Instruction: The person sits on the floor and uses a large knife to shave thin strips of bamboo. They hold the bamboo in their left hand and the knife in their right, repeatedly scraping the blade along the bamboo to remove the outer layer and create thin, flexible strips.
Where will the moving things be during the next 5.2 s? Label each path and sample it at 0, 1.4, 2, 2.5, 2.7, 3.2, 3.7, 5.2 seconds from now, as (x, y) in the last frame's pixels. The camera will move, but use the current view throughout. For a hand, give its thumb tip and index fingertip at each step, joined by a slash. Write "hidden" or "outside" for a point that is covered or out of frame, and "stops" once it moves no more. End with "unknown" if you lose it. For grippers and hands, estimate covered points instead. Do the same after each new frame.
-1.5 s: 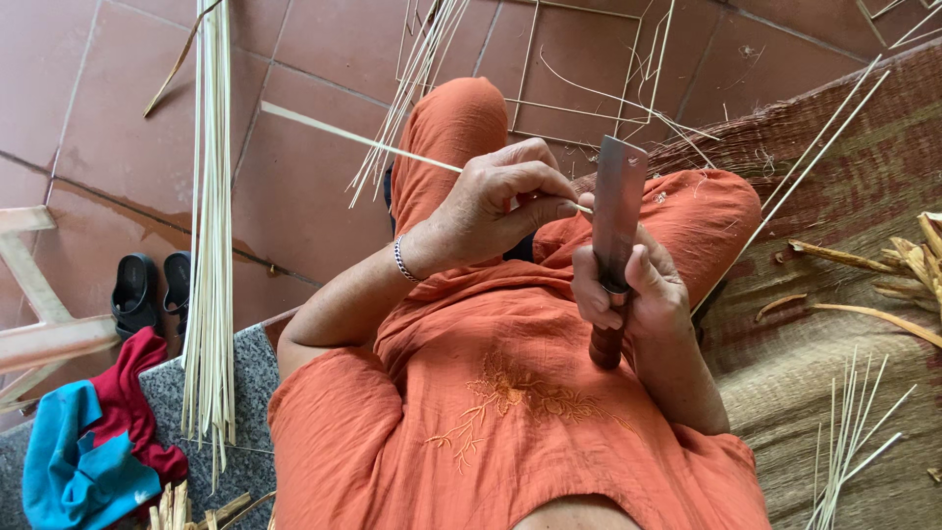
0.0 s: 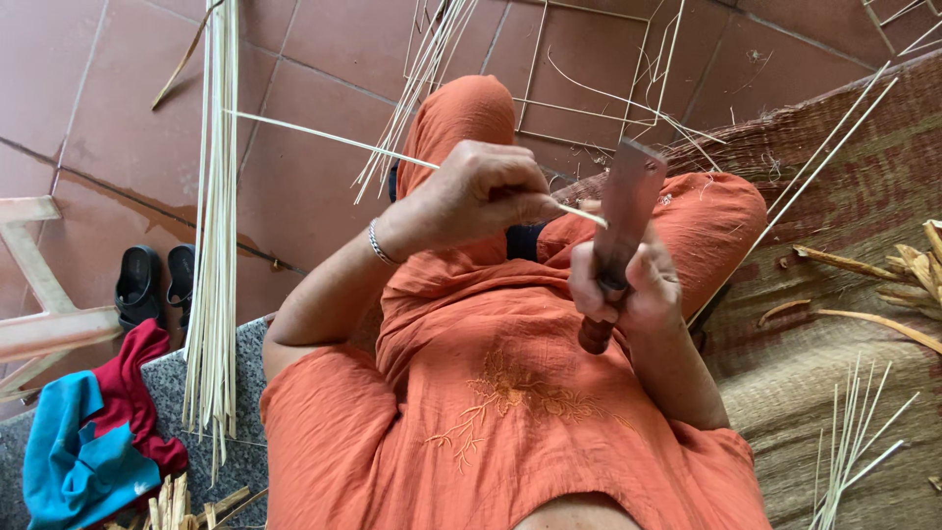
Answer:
large knife with wooden handle: (620, 240) (621, 237) (619, 234) (607, 239) (595, 239) (630, 239) (596, 233) (680, 200)
long pale bamboo strip: (417, 160) (427, 175) (441, 174) (446, 173) (452, 178) (480, 181) (504, 193) outside
left hand: (556, 211)/(546, 198) (560, 211)/(542, 205) (563, 213)/(551, 202) (569, 218)/(548, 210) (573, 221)/(556, 211) (560, 207)/(544, 202) (579, 217)/(568, 209) outside/(32, 11)
right hand: (648, 252)/(588, 197) (654, 242)/(574, 198) (647, 238)/(584, 200) (637, 250)/(569, 236) (625, 249)/(566, 225) (659, 245)/(578, 209) (627, 243)/(571, 206) (719, 192)/(651, 151)

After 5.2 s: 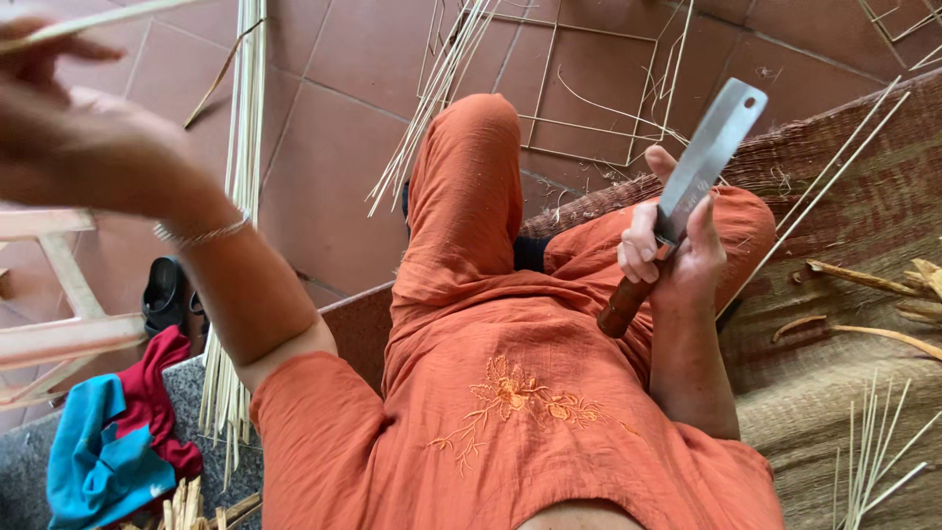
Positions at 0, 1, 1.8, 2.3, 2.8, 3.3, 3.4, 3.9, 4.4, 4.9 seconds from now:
large knife with wooden handle: (681, 206) (625, 207) (626, 236) (627, 238) (624, 240) (619, 238) (618, 235) (630, 240) (616, 240) (609, 241)
long pale bamboo strip: (88, 22) (432, 198) (430, 191) (420, 178) (417, 181) (404, 181) (391, 178) (393, 176) (393, 179) (408, 190)
left hand: (43, 48)/(75, 44) (522, 178)/(520, 138) (579, 208)/(578, 198) (581, 208)/(570, 200) (582, 211)/(566, 202) (580, 213)/(575, 205) (580, 214)/(577, 205) (558, 215)/(549, 203) (565, 223)/(556, 214) (556, 219)/(548, 214)
right hand: (720, 197)/(652, 159) (662, 200)/(592, 172) (663, 243)/(596, 193) (666, 235)/(598, 197) (661, 240)/(594, 201) (656, 238)/(599, 229) (653, 235)/(597, 227) (665, 236)/(588, 208) (655, 235)/(585, 227) (644, 236)/(569, 210)

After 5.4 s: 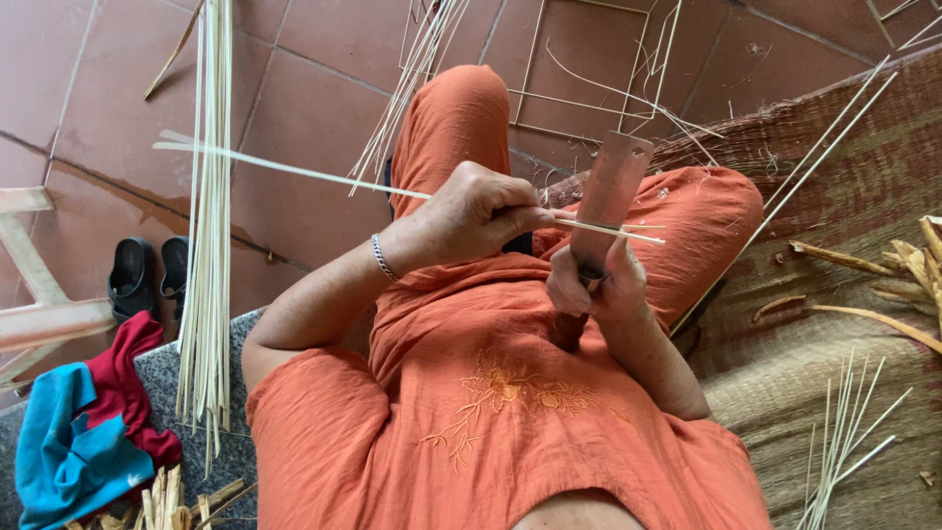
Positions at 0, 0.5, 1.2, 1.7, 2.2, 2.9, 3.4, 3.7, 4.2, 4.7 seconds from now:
large knife with wooden handle: (598, 236) (583, 229) (601, 233) (579, 225) (596, 229) (470, 296) (477, 267) (654, 241) (719, 150) (706, 118)
long pale bamboo strip: (409, 193) (420, 198) (449, 198) (457, 196) (491, 203) (455, 264) (475, 250) (548, 215) (564, 171) (534, 156)
left hand: (548, 221)/(532, 217) (562, 219)/(548, 215) (542, 219)/(534, 214) (554, 217)/(543, 213) (547, 213)/(524, 211) (451, 292)/(474, 258) (472, 247)/(464, 219) (513, 203)/(472, 187) (480, 146)/(468, 145) (509, 134)/(500, 134)
right hand: (633, 234)/(544, 210) (623, 230)/(551, 222) (631, 234)/(552, 200) (614, 229)/(548, 210) (627, 232)/(573, 281) (550, 323)/(494, 291) (585, 319)/(521, 279) (692, 252)/(612, 223) (764, 155)/(685, 137) (757, 114)/(690, 103)

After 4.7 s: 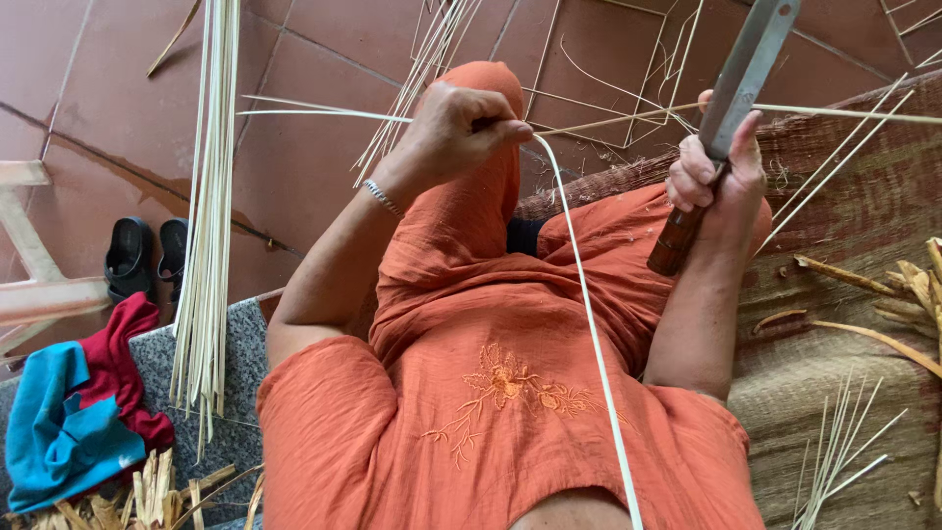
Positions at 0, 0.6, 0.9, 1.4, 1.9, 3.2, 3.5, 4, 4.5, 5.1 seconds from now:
large knife with wooden handle: (724, 125) (658, 132) (755, 141) (790, 144) (770, 150) (585, 422) (680, 360) (797, 246) (760, 185) (791, 164)
long pale bamboo strip: (551, 155) (639, 137) (699, 135) (697, 160) (674, 173) (414, 381) (494, 342) (617, 324) (608, 326) (537, 332)
thin tan bamboo strip: hidden hidden hidden hidden hidden hidden hidden hidden (806, 149) (834, 135)
left hand: (527, 132)/(518, 131) (639, 102)/(604, 93) (662, 83)/(655, 81) (683, 100)/(680, 103) (677, 104)/(679, 106) (583, 433)/(604, 380) (564, 287)/(571, 250) (639, 233)/(646, 216) (662, 210)/(688, 181) (567, 220)/(558, 201)
right hand: (777, 124)/(709, 109) (699, 132)/(649, 130) (809, 135)/(728, 103) (848, 122)/(768, 100) (827, 109)/(760, 99) (682, 426)/(588, 419) (738, 383)/(661, 358) (832, 263)/(776, 245) (823, 176)/(743, 149) (838, 151)/(774, 124)

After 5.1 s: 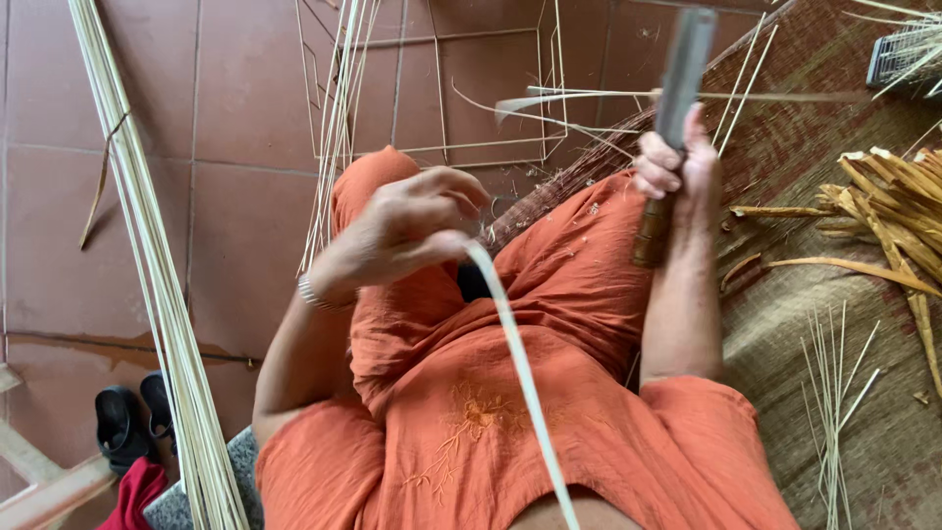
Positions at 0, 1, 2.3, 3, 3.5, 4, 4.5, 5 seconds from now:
large knife with wooden handle: (671, 132) (632, 143) (629, 127) (607, 144) (601, 161) (564, 178) (576, 155) (605, 145)
long pale bamboo strip: (518, 353) (412, 409) (412, 409) (412, 409) (412, 409) (364, 379) (407, 178) (343, 196)
thin tan bamboo strip: (699, 96) (588, 137) (334, 126) (286, 130) (359, 84) stops
left hand: (473, 257)/(464, 243) (473, 181)/(474, 171) (279, 246)/(280, 247) (245, 237)/(249, 237) (327, 266)/(296, 212) (279, 409)/(394, 401) (295, 204)/(335, 202) (230, 221)/(272, 216)
right hand: (701, 111)/(644, 104) (658, 121)/(597, 127) (654, 98)/(607, 113) (627, 113)/(582, 125) (620, 128)/(578, 130) (577, 154)/(541, 142) (592, 155)/(565, 106) (633, 131)/(581, 103)

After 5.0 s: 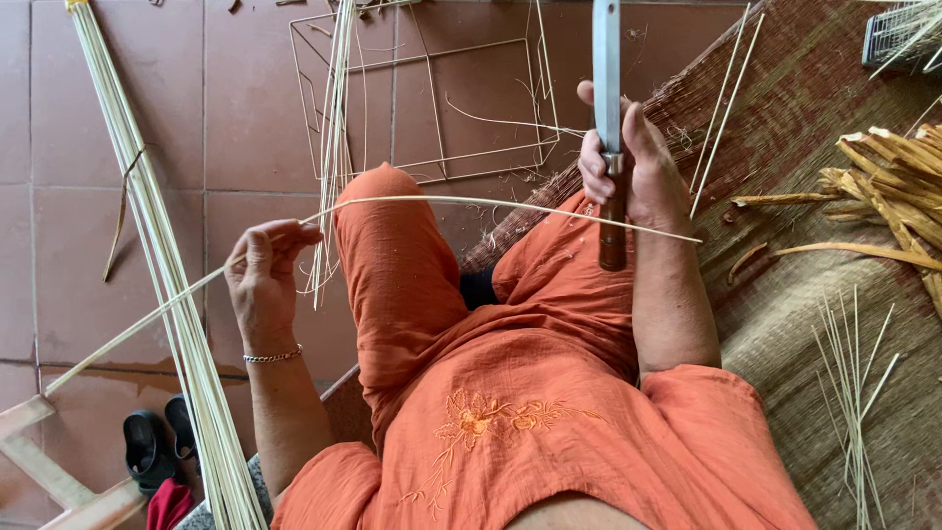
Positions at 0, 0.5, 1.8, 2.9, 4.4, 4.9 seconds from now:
large knife with wooden handle: (609, 132) (652, 141) hidden (573, 193) (559, 230) (558, 230)
long pale bamboo strip: (353, 202) (333, 186) (297, 202) (388, 188) (310, 238) (354, 236)
left hand: (247, 231)/(288, 224) (214, 223)/(255, 215) (198, 236)/(238, 228) (490, 180)/(480, 177) (511, 201)/(507, 193) (513, 202)/(510, 196)
right hand: (637, 115)/(583, 93) (657, 139)/(623, 108) (569, 184)/(565, 175) (598, 174)/(546, 133) (589, 212)/(534, 206) (587, 216)/(540, 210)

